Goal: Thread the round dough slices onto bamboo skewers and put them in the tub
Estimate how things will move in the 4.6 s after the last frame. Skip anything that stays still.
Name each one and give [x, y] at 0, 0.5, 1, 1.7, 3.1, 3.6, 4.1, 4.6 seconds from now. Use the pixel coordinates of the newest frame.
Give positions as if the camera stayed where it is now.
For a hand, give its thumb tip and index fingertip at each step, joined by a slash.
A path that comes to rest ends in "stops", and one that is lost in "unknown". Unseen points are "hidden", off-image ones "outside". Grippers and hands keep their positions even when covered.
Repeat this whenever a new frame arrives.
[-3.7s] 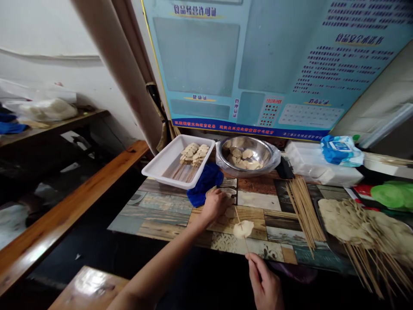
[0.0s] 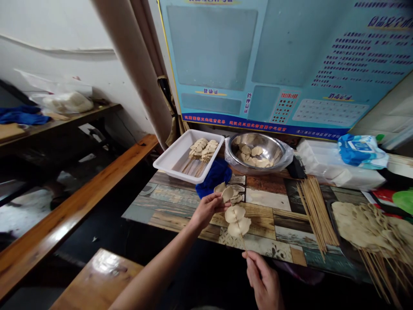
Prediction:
round dough slice: hidden [240, 229] [239, 228] [238, 227] [239, 234] [249, 242] [244, 242] [242, 241]
round dough slice: hidden [235, 215] [235, 215] [234, 214] [238, 223] [246, 230] [241, 229] [239, 228]
round dough slice: [227, 195] [231, 197] [232, 201] [229, 199] [233, 213] [244, 220] [238, 220] [236, 218]
round dough slice: [219, 188] [219, 188] [219, 188] [219, 188] [219, 188] [219, 191] [229, 198] [232, 201]
left hand: [224, 197]/[224, 197] [228, 198]/[229, 197] [230, 202]/[232, 201] [228, 204]/[229, 202] [236, 218]/[239, 217] [217, 190]/[218, 189] [227, 195]/[227, 193] [231, 200]/[232, 198]

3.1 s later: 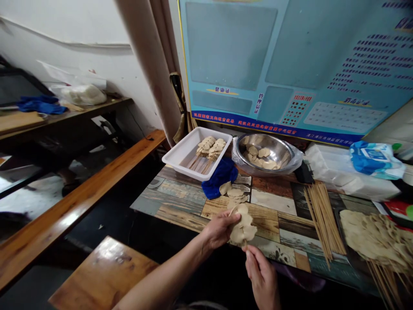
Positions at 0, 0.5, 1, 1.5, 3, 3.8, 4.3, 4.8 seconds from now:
bamboo skewer: [243, 232] [251, 235] [246, 232] [245, 231] [243, 231] [226, 177] [211, 151] hidden
round dough slice: [244, 234] [254, 243] [248, 242] [247, 241] [241, 229] [225, 173] hidden hidden
round dough slice: [243, 223] [251, 230] [246, 229] [244, 228] [238, 217] [223, 164] hidden hidden
round dough slice: [239, 213] [249, 221] [243, 219] [242, 217] [237, 208] [221, 158] hidden hidden
round dough slice: [225, 188] [225, 189] [236, 197] [240, 201] [234, 198] [215, 151] hidden hidden
left hand: [243, 217]/[245, 217] [223, 188]/[224, 188] [234, 194]/[234, 193] [238, 200]/[239, 198] [237, 205]/[237, 203] [211, 195]/[216, 196] [206, 204]/[211, 203] [208, 210]/[212, 207]
right hand: [249, 254]/[241, 252] [258, 259]/[250, 257] [254, 257]/[246, 261] [252, 255]/[244, 258] [254, 266]/[246, 263] [228, 197]/[226, 200] [206, 151]/[206, 152] [291, 200]/[292, 200]

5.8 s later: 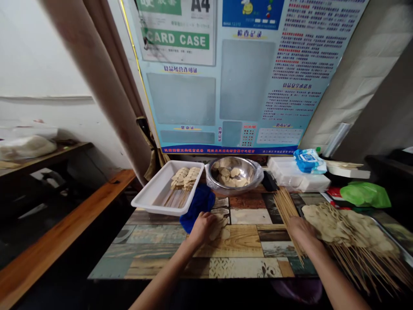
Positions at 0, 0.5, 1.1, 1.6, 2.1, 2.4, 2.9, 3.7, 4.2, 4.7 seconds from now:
bamboo skewer: hidden [234, 234] [231, 251] [234, 251] [234, 252] [233, 253] [239, 254] stops
round dough slice: [216, 220] [218, 217] [217, 216] [219, 218] [222, 219] [228, 235] [234, 238] [230, 240] stops
left hand: [214, 222]/[217, 222] [213, 211]/[214, 215] [214, 214]/[215, 214] [217, 217]/[217, 215] [221, 221]/[220, 217] [225, 235]/[222, 224] [217, 220]/[217, 222] [217, 215]/[216, 215] [221, 220]/[221, 219] [220, 224]/[220, 220]
right hand: [288, 221]/[292, 222] [251, 262]/[244, 260] [247, 284]/[239, 281] [251, 285]/[243, 280] [249, 287]/[242, 283] [247, 287]/[241, 282] [252, 288]/[245, 284] [250, 292]/[242, 292] [249, 291]/[242, 289] [253, 293]/[246, 290]

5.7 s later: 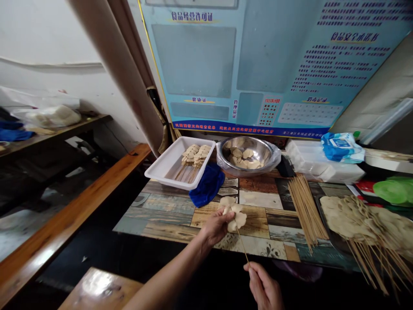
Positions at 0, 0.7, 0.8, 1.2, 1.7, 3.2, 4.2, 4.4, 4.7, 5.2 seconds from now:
bamboo skewer: [241, 239] [249, 232] [248, 231] [241, 233] [240, 233] [244, 233] [252, 233] [246, 234] [241, 237] [240, 237]
round dough slice: [237, 222] [251, 233] [250, 234] [245, 237] [243, 237] [246, 235] [255, 236] [248, 237] [243, 241] [243, 242]
round dough slice: [234, 211] [246, 222] [246, 223] [240, 226] [238, 226] [240, 224] [250, 224] [243, 225] [238, 229] [238, 230]
round dough slice: [227, 201] [227, 201] [232, 209] [229, 198] [230, 198] [237, 210] [247, 211] [240, 212] [234, 216] [233, 216]
left hand: [235, 212]/[236, 209] [231, 210]/[233, 205] [227, 207]/[230, 203] [226, 194]/[225, 195] [228, 197]/[228, 198] [235, 214]/[235, 207] [225, 199]/[225, 197] stops
right hand: [251, 271]/[244, 270] [259, 265]/[251, 261] [259, 265]/[251, 261] [254, 269]/[246, 267] [252, 268]/[245, 267] [256, 266]/[248, 262] [263, 269]/[256, 263] [258, 270]/[250, 265] [252, 273]/[244, 271] [252, 273]/[244, 272]

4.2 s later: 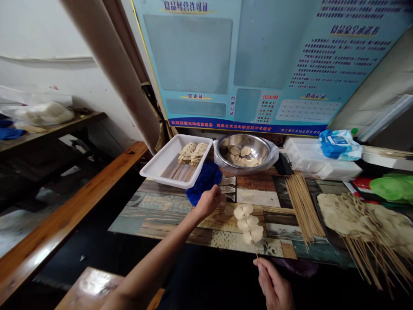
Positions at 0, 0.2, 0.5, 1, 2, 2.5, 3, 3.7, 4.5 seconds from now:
bamboo skewer: [250, 232] [243, 233] [238, 236] [238, 236] [240, 233] [238, 234] [237, 235] [238, 234] [239, 221]
round dough slice: [252, 235] [246, 235] [241, 240] [241, 240] [241, 237] [240, 238] [238, 238] [239, 237] [240, 225]
round dough slice: [248, 223] [241, 223] [236, 228] [235, 228] [237, 225] [236, 226] [234, 226] [235, 226] [238, 215]
round dough slice: [243, 211] [236, 211] [231, 215] [231, 216] [233, 213] [232, 214] [231, 215] [233, 216] [236, 205]
round dough slice: [221, 200] [224, 200] [227, 201] [227, 198] [231, 203] [227, 204] [227, 206] [228, 208] [234, 196]
left hand: [222, 198]/[223, 196] [223, 198]/[221, 195] [223, 197]/[221, 197] [224, 197]/[222, 197] [229, 205]/[228, 201] [226, 204]/[229, 203] [229, 207]/[230, 208] [231, 211]/[233, 209] [241, 244]/[244, 245]
right hand: [261, 268]/[253, 262] [255, 269]/[248, 263] [250, 272]/[242, 270] [250, 272]/[242, 270] [251, 268]/[244, 265] unknown

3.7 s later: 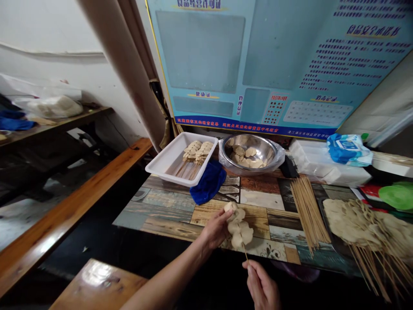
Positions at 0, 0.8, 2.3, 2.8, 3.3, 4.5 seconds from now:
bamboo skewer: [241, 235] [242, 223] hidden hidden hidden hidden
round dough slice: [242, 239] [244, 227] hidden hidden hidden hidden
round dough slice: [238, 227] [241, 216] hidden hidden hidden hidden
round dough slice: [236, 217] [239, 206] hidden hidden hidden hidden
round dough slice: [232, 208] [238, 197] hidden hidden hidden hidden
left hand: [235, 212]/[236, 210] [244, 246]/[247, 247] unknown
right hand: [249, 267]/[242, 268] [246, 256]/[238, 254] unknown

